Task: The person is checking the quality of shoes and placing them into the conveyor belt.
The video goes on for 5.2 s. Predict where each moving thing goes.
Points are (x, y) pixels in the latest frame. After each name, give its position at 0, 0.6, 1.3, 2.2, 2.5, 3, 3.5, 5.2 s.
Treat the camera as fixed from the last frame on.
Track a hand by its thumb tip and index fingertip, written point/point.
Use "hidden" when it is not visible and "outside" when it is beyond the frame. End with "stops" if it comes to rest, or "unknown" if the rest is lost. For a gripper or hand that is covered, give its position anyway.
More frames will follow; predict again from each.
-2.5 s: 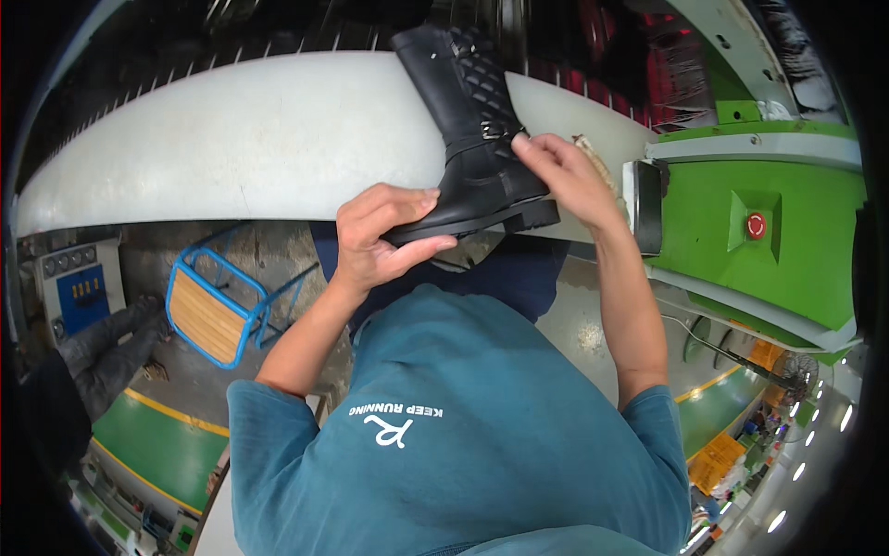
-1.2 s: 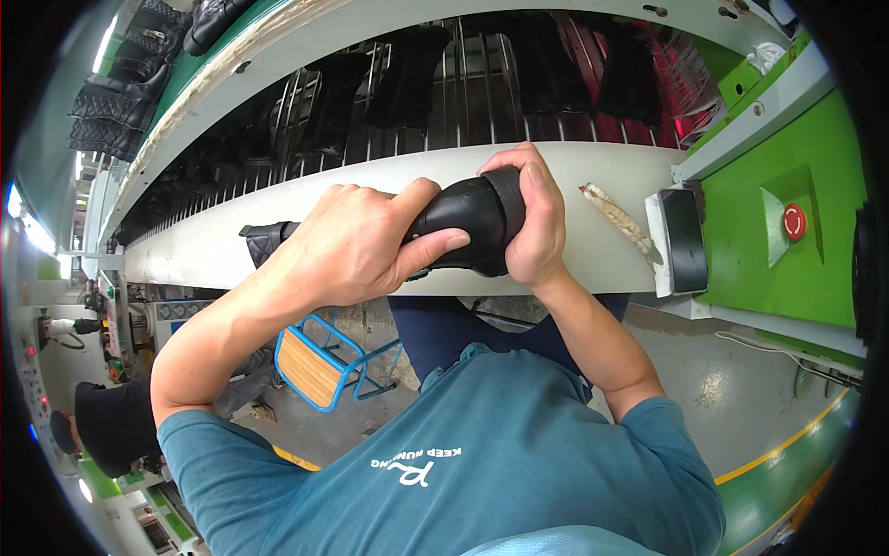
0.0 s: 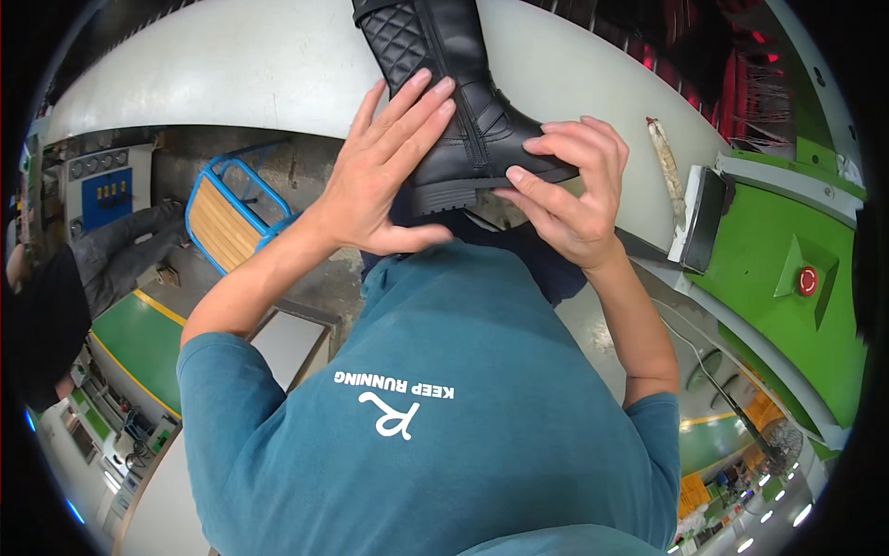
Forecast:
black quilted buckle boot: (451, 104) (493, 98) (521, 107) (517, 97) (522, 97) (527, 82) (485, 2) hidden
left hand: (444, 203)/(454, 108) (477, 200)/(472, 98) (496, 189)/(507, 117) (490, 173)/(493, 125) (492, 170)/(489, 127) (499, 170)/(485, 134) (520, 276)/(427, 53) unknown
right hand: (504, 194)/(512, 175) (543, 204)/(588, 72) (525, 187)/(531, 161) (519, 169)/(530, 153) (533, 195)/(558, 135) (543, 179)/(578, 111) (516, 152)/(586, 82) (499, 55)/(504, 53)

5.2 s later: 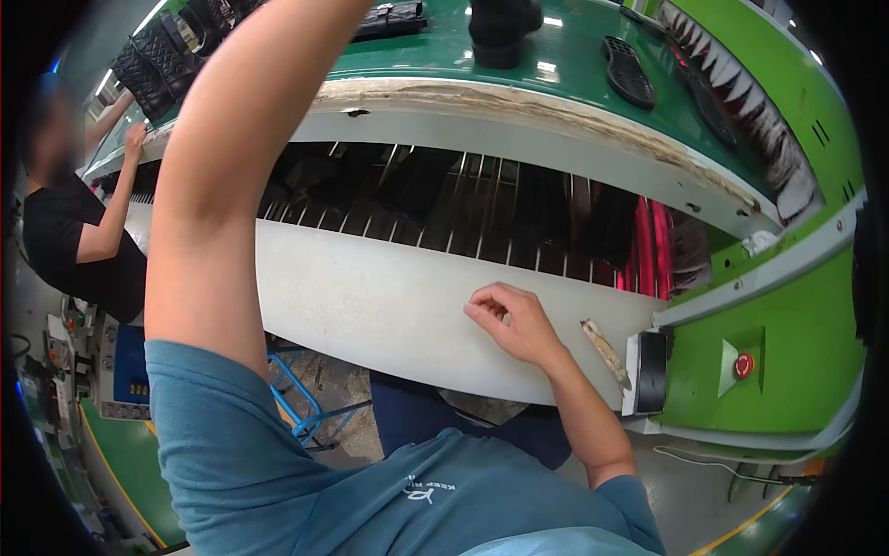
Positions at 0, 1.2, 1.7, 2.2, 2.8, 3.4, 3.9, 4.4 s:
black quilted buckle boot: hidden hidden hidden hidden (518, 328) (554, 400) (560, 427) (536, 436)
black rubber sole: (628, 71) (628, 71) (628, 71) (628, 71) (628, 71) (558, 32) (533, 341) (537, 323)
left hand: outside (258, 8)/(231, 7) unknown
right hand: (466, 311)/(470, 306) (322, 174)/(326, 129) (368, 164)/(376, 138) (430, 116)/(437, 117) (573, 291)/(537, 286) (591, 356)/(544, 354) (596, 402)/(552, 360) (571, 425)/(523, 374)

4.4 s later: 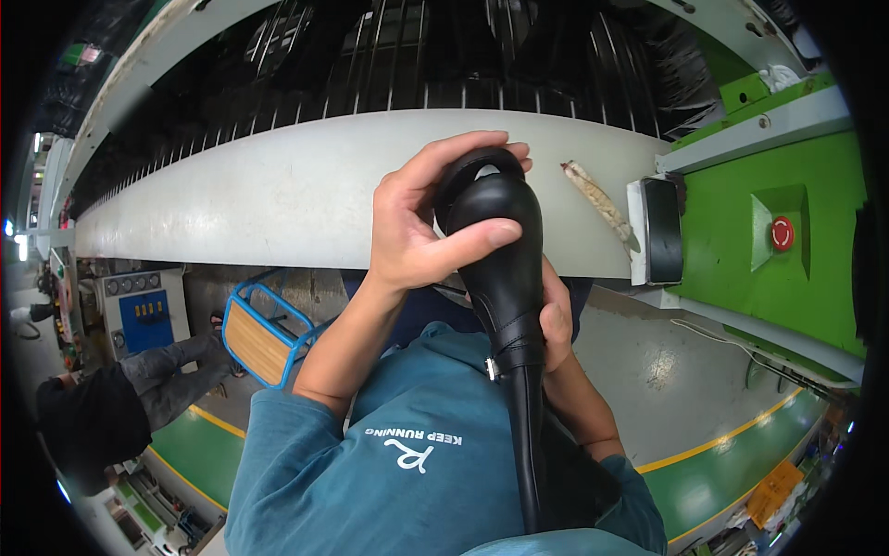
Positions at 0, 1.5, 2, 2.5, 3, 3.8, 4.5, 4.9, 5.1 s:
black quilted buckle boot: (514, 327) (512, 344) (526, 340) (535, 340) (543, 333) (449, 208) (457, 198) (453, 141) (390, 161)
black rubber sole: (479, 161) (477, 198) (449, 194) (454, 241) (454, 232) (451, 307) (460, 274) (487, 272) (492, 284)
left hand: (506, 222)/(495, 130) (505, 252)/(509, 175) (495, 255)/(476, 179) (448, 326)/(427, 211) (433, 305)/(416, 230) (458, 324)/(441, 262) (429, 303)/(418, 250) (438, 294)/(429, 242) (439, 313)/(422, 277)
right hand: (561, 309)/(496, 242) (556, 316)/(493, 248) (550, 299)/(525, 259) (553, 277)/(583, 235) (536, 273)/(532, 228) (465, 319)/(468, 279) (491, 224)/(521, 175) (506, 193)/(524, 146) (480, 222)/(490, 151)

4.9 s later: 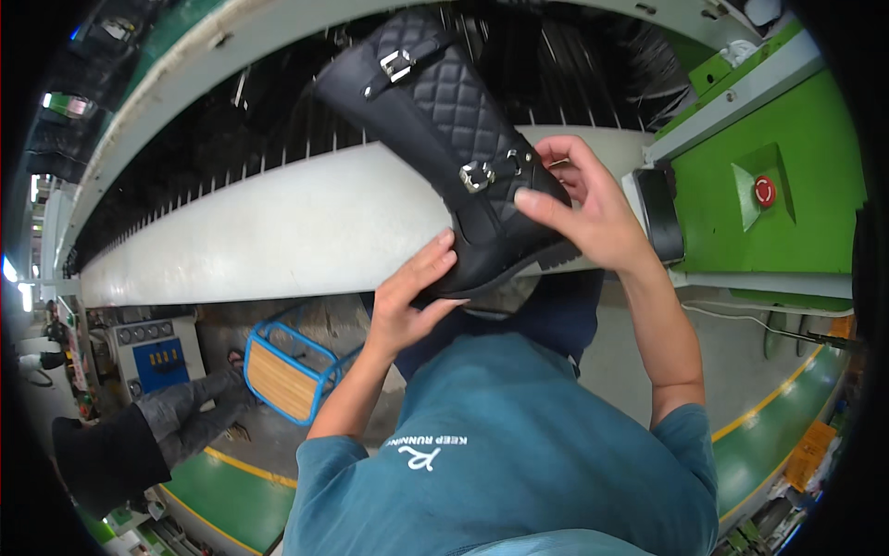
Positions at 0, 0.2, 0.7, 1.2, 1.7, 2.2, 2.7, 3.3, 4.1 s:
black quilted buckle boot: (465, 160) (414, 177) (385, 249) (388, 253) (419, 244) (438, 225) (462, 220) (475, 192) (475, 195)
black rubber sole: (511, 272) (514, 268) (494, 232) (486, 236) (492, 279) (467, 292) (492, 284) (465, 275) (491, 287)
left hand: (466, 303)/(453, 254) (477, 311)/(473, 268) (442, 288)/(410, 216) (450, 287)/(419, 213) (426, 260)/(442, 209) (460, 318)/(415, 233) (456, 303)/(421, 239) (444, 296)/(416, 254) (468, 284)/(450, 268)
right hand: (520, 199)/(529, 157) (504, 225)/(507, 162) (535, 227)/(495, 180) (523, 208)/(487, 189) (461, 319)/(482, 230) (483, 284)/(482, 273) (495, 286)/(477, 202) (491, 276)/(474, 249) (499, 241)/(501, 156)

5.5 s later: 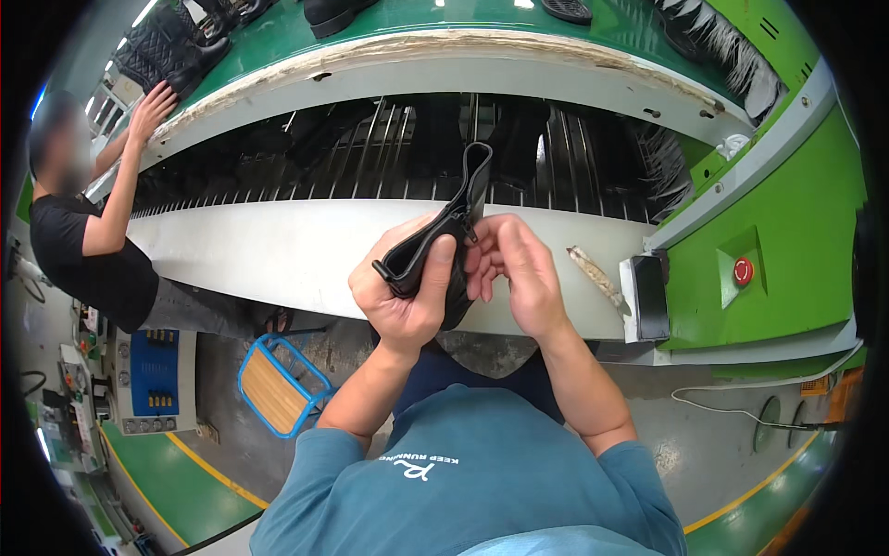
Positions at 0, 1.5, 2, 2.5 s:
black quilted buckle boot: (442, 250) (335, 5) hidden hidden
black boot upper: hidden hidden (327, 136) (357, 133)
left hand: (443, 239)/(436, 221) outside unknown
right hand: (505, 221)/(470, 249) (381, 169)/(392, 157) (365, 111)/(338, 100) (388, 156)/(389, 129)

